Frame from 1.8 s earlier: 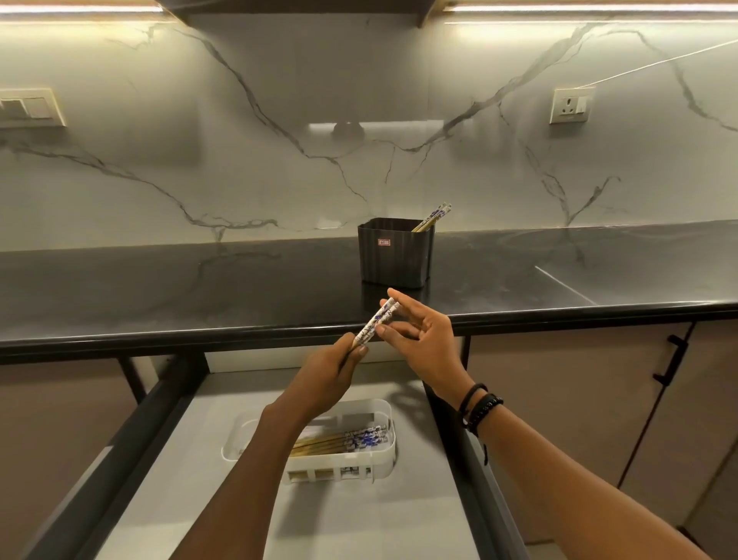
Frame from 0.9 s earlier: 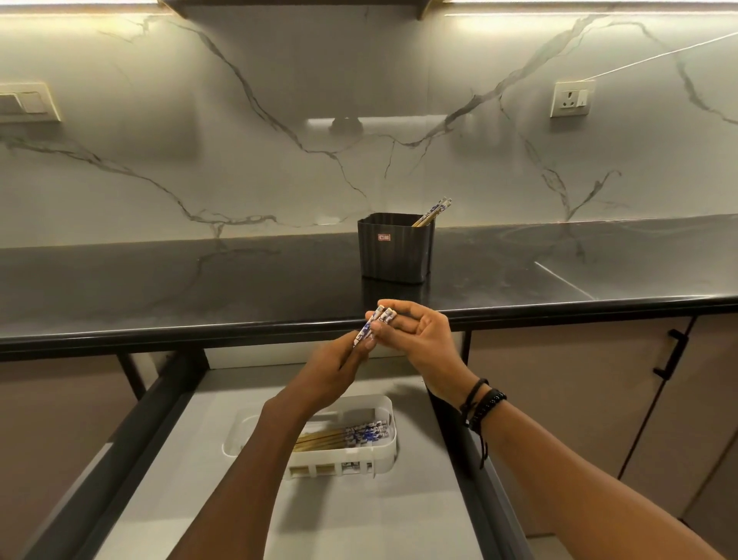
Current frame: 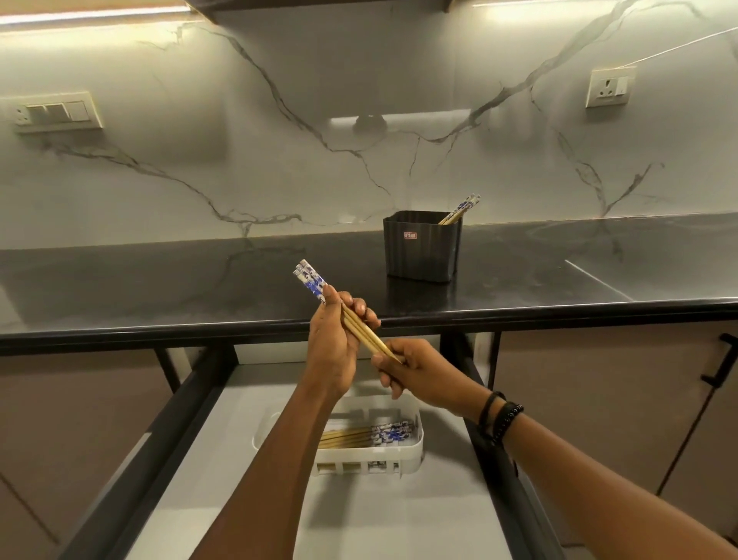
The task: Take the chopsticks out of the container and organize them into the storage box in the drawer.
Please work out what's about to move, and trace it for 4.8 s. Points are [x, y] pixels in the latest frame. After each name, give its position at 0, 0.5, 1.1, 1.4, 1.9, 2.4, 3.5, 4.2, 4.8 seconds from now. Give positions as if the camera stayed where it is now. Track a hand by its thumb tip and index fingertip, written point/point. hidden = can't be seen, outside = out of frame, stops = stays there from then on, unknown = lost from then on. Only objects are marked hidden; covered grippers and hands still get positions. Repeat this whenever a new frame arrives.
bunch of wooden chopsticks with blue-white ends: [354, 322] [353, 341] [352, 345] [354, 344] [362, 339] [378, 346] [387, 387] [387, 316] [359, 311]
left hand: [329, 285]/[355, 301] [277, 293]/[315, 301] [290, 303]/[303, 319] [293, 307]/[303, 325] [302, 298]/[323, 310] [345, 298]/[362, 289] [400, 349]/[414, 358] [394, 314]/[416, 314] [351, 305]/[367, 301]
right hand: [373, 359]/[371, 368] [381, 365]/[382, 384] [383, 359]/[381, 371] [382, 355]/[377, 355] [381, 353]/[377, 355] [387, 360]/[376, 356] [392, 332]/[384, 335] [443, 292]/[432, 286] [440, 284]/[394, 291]

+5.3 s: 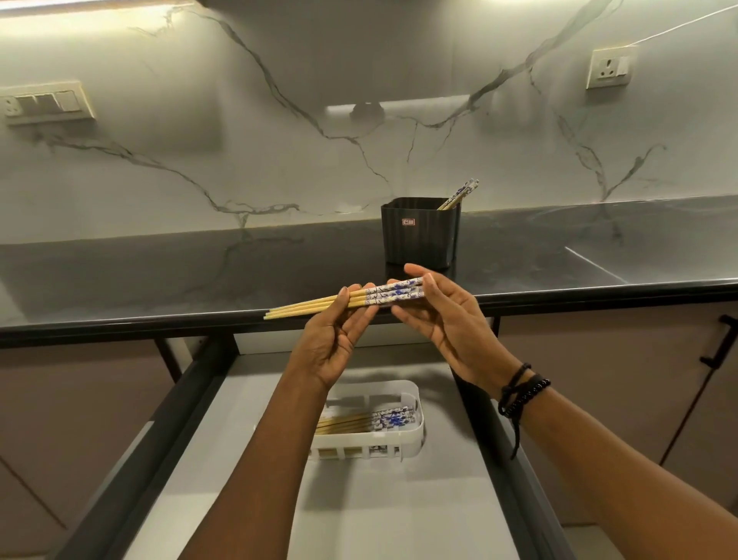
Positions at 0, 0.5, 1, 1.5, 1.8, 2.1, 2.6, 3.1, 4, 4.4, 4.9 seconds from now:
bunch of wooden chopsticks with blue-white ends: [348, 300] [354, 330] [343, 408] [347, 418] [348, 414] [350, 423] [350, 423] hidden hidden hidden hidden
bunch of wooden chopsticks with blue-white ends: hidden hidden hidden hidden hidden hidden hidden [454, 196] [449, 197] [453, 194] [465, 180]
left hand: [350, 293]/[365, 291] [324, 320]/[324, 324] [293, 361]/[281, 365] [311, 350]/[300, 353] [333, 347]/[326, 346] [337, 350]/[331, 348] [350, 328]/[349, 319] [370, 310]/[364, 300] stops
right hand: [427, 278]/[406, 271] [409, 334]/[404, 325] [394, 390]/[389, 389] [389, 396]/[386, 384] [390, 401]/[383, 396] [388, 409]/[380, 392] [388, 374]/[385, 357] [443, 222]/[455, 216] [438, 201]/[453, 186] [442, 198]/[452, 194] [470, 166]/[482, 164]

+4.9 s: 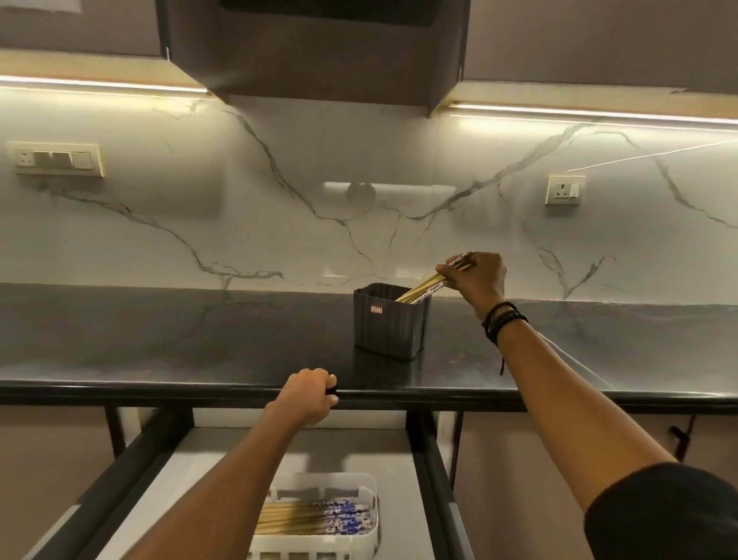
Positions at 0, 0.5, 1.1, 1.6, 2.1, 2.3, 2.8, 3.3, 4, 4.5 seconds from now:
bunch of wooden chopsticks with blue-white ends: [431, 282] [420, 282] [355, 340] [337, 365] [358, 386] [361, 395] [364, 427] [380, 381] [316, 376] [318, 379]
left hand: [337, 394]/[332, 380] [342, 385]/[339, 382] [334, 331]/[338, 330] [314, 351]/[324, 349] [363, 376]/[372, 381] [369, 384]/[378, 394] [375, 404]/[386, 419] [376, 380]/[376, 392] [324, 368]/[328, 364] [321, 371]/[326, 369]
right hand: [437, 270]/[447, 269] [448, 281]/[455, 276] [400, 351]/[400, 342] [418, 364]/[422, 355] [389, 370]/[383, 356] [379, 374]/[372, 361] [380, 388]/[374, 377] [413, 369]/[411, 363] [401, 377]/[384, 370] [406, 382]/[395, 372]

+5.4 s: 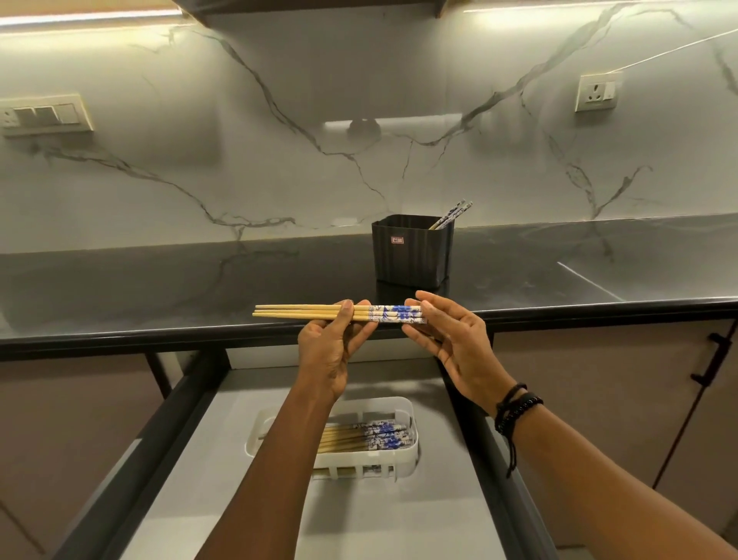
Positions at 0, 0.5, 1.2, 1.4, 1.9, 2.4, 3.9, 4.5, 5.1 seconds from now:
bunch of wooden chopsticks with blue-white ends: [339, 313] [344, 319] [353, 323] [352, 325] [350, 331] [345, 386] [358, 434] hidden hidden
bunch of wooden chopsticks with blue-white ends: [446, 218] [446, 218] [446, 218] [446, 218] [446, 218] [446, 218] [446, 218] [443, 218] [426, 208]
left hand: [350, 305]/[354, 303] [356, 313]/[361, 311] [305, 307]/[312, 303] [306, 309]/[313, 306] [303, 316]/[310, 315] [263, 351]/[254, 359] [352, 320]/[335, 319] [351, 323]/[333, 311] [356, 320]/[339, 317]
right hand: [428, 308]/[415, 295] [414, 326]/[408, 311] [423, 324]/[417, 315] [422, 327]/[414, 317] [416, 338]/[409, 326] [400, 374]/[396, 370] [431, 239]/[442, 241] [469, 178]/[460, 199] [428, 201]/[432, 200]

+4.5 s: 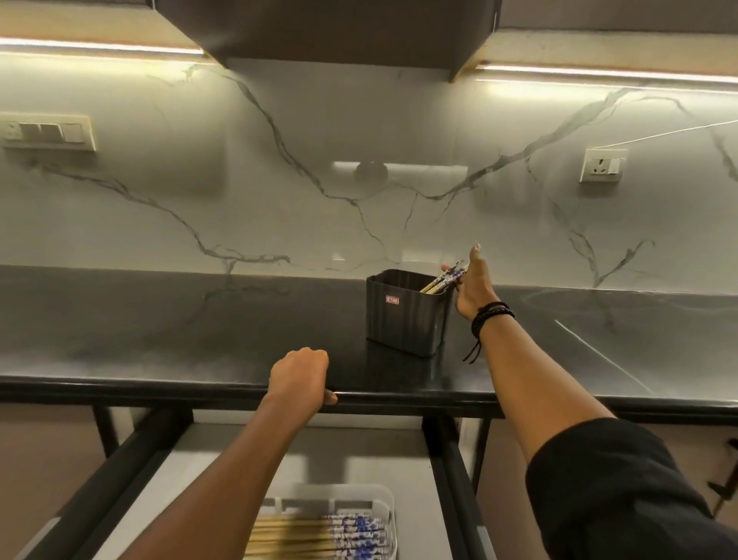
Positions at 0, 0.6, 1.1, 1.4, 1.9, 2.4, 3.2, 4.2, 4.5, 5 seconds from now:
bunch of wooden chopsticks with blue-white ends: [443, 281] [425, 273] [430, 260] [436, 260] [369, 359] [322, 391] [319, 395] [317, 392] [315, 396] [323, 414]
left hand: [332, 392]/[313, 377] [337, 391]/[319, 385] [333, 388]/[319, 389] [340, 391]/[316, 398] [328, 386]/[326, 368] [296, 383]/[301, 377] [304, 386]/[311, 381] [298, 384]/[305, 376] [301, 387]/[304, 379] [257, 393]/[257, 390]
right hand: [473, 244]/[462, 262] [428, 266]/[433, 264] [451, 242]/[454, 243] [477, 254]/[482, 255] [426, 358]/[423, 354] [409, 377]/[382, 382] [421, 380]/[396, 372] [419, 388]/[402, 371] [402, 404]/[394, 384] [400, 425]/[396, 414]

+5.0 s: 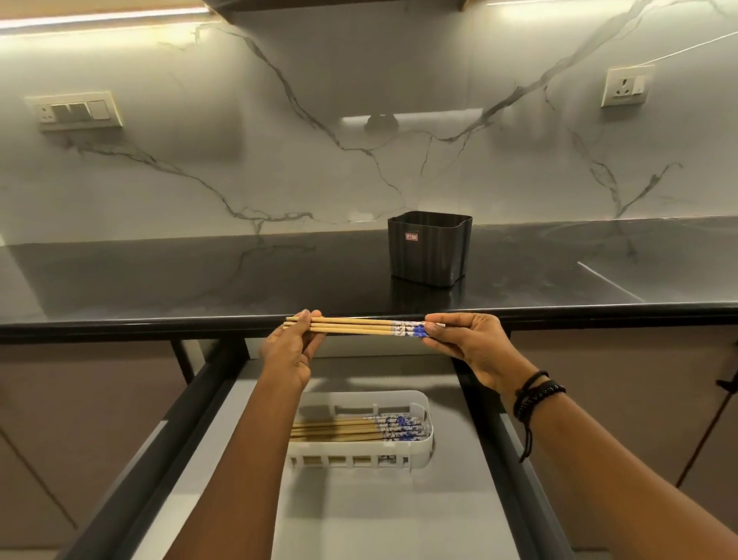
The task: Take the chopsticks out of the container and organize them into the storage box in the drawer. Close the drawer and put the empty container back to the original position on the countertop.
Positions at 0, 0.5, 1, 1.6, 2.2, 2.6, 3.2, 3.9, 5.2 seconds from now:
bunch of wooden chopsticks with blue-white ends: [364, 327] [348, 403] [352, 429] hidden hidden hidden hidden hidden hidden
kitchen drawer with white interior: [347, 462] [347, 462] [347, 462] outside [331, 501] [343, 393] [347, 340] [349, 320] hidden
black ribbed plastic container: [429, 248] [429, 248] [429, 248] [429, 248] [429, 248] [429, 248] [429, 248] [429, 248] [402, 214]
left hand: [308, 316]/[306, 315] [283, 360]/[281, 363] [324, 352]/[327, 354] outside/[383, 544] [356, 539]/[365, 392] [371, 394]/[362, 299] [356, 329]/[362, 307] [386, 270]/[371, 274] [388, 198]/[383, 207]
right hand: [430, 329]/[426, 323] [408, 380]/[405, 380] [403, 397]/[404, 396] outside/[379, 542] [402, 527]/[375, 458] [391, 385]/[395, 312] [407, 328]/[406, 298] [417, 285]/[431, 271] [418, 201]/[419, 197]

